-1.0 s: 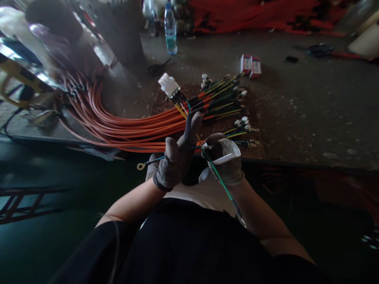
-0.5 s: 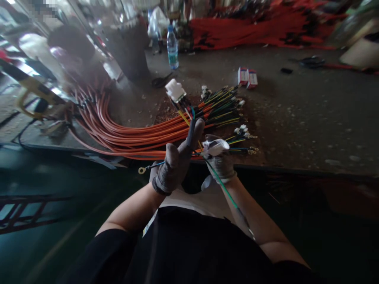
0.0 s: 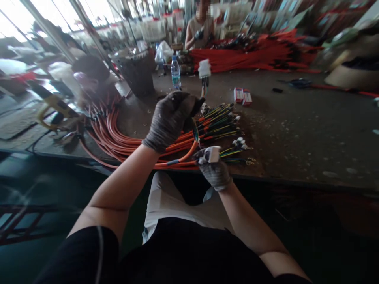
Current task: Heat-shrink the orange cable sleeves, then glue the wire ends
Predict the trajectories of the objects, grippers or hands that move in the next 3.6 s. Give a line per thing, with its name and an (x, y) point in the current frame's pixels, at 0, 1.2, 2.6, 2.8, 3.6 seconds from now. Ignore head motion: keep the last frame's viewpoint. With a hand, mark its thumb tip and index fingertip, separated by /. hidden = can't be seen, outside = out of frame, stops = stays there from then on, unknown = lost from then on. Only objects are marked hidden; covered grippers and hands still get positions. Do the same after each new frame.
orange cable with colored wire ends: (145, 167) (155, 167) (163, 164) (157, 170) (157, 169)
flattened white glue tube: hidden (232, 158) hidden (248, 124) (272, 131)
left hand: (200, 97)/(197, 107) (228, 230)/(232, 226) (232, 166)/(239, 167) (193, 119)/(204, 124) (222, 152)/(221, 149)

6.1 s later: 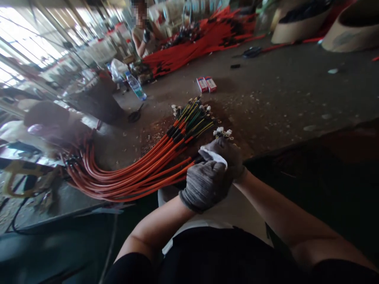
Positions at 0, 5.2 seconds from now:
flattened white glue tube: (214, 156) (190, 154)
left hand: (229, 170)/(221, 178) (171, 142)/(161, 124)

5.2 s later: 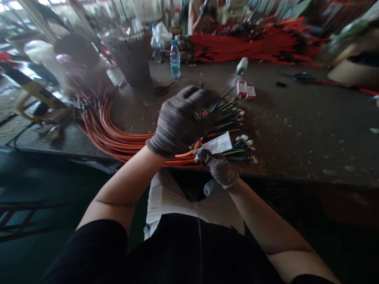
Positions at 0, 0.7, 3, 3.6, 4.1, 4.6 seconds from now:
flattened white glue tube: (216, 145) (223, 134) (292, 128) (300, 125) (286, 147) (245, 147)
left hand: (223, 122)/(220, 101) (210, 88)/(204, 91) (172, 152)/(175, 150) (167, 155)/(169, 151) (206, 148)/(205, 144) (206, 148)/(206, 146)
right hand: (200, 149)/(199, 153) (205, 130)/(201, 130) (261, 120)/(241, 118) (271, 115)/(249, 105) (258, 134)/(245, 134) (227, 138)/(224, 138)

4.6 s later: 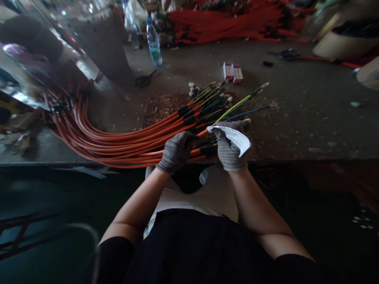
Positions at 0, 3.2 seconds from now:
orange cable with colored wire ends: (148, 155) (139, 159)
flattened white glue tube: (233, 136) (246, 129)
left hand: (194, 141)/(195, 138) (180, 136)/(199, 122)
right hand: (214, 129)/(212, 130) (217, 135)/(214, 141)

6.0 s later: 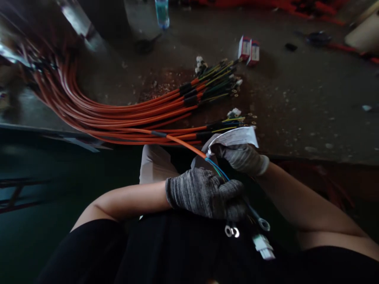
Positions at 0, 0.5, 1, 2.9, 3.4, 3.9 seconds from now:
flattened white glue tube: (233, 137) (215, 140) (267, 115) (120, 54) stops
red and white glue box: (254, 52) (254, 52) (254, 52) hidden (208, 86) (207, 79)
left hand: (244, 209)/(238, 198) (239, 207)/(230, 195) (157, 126)/(160, 121) (172, 98)/(169, 88) (173, 69)/(173, 77) (155, 81)/(158, 86)
right hand: (212, 147)/(216, 150) (202, 150)/(198, 157) (235, 112)/(233, 115) unknown

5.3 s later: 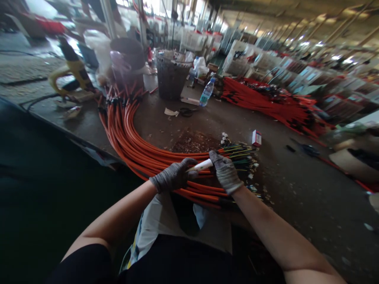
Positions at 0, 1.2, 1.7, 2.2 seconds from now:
orange cable with colored wire ends: hidden hidden (192, 159) (199, 185)
full white glue tube: (203, 166) (230, 185) (315, 217) (286, 213)
right hand: (210, 151)/(211, 164) (227, 203)/(228, 189) (337, 230)/(335, 223) (301, 185)/(290, 179)

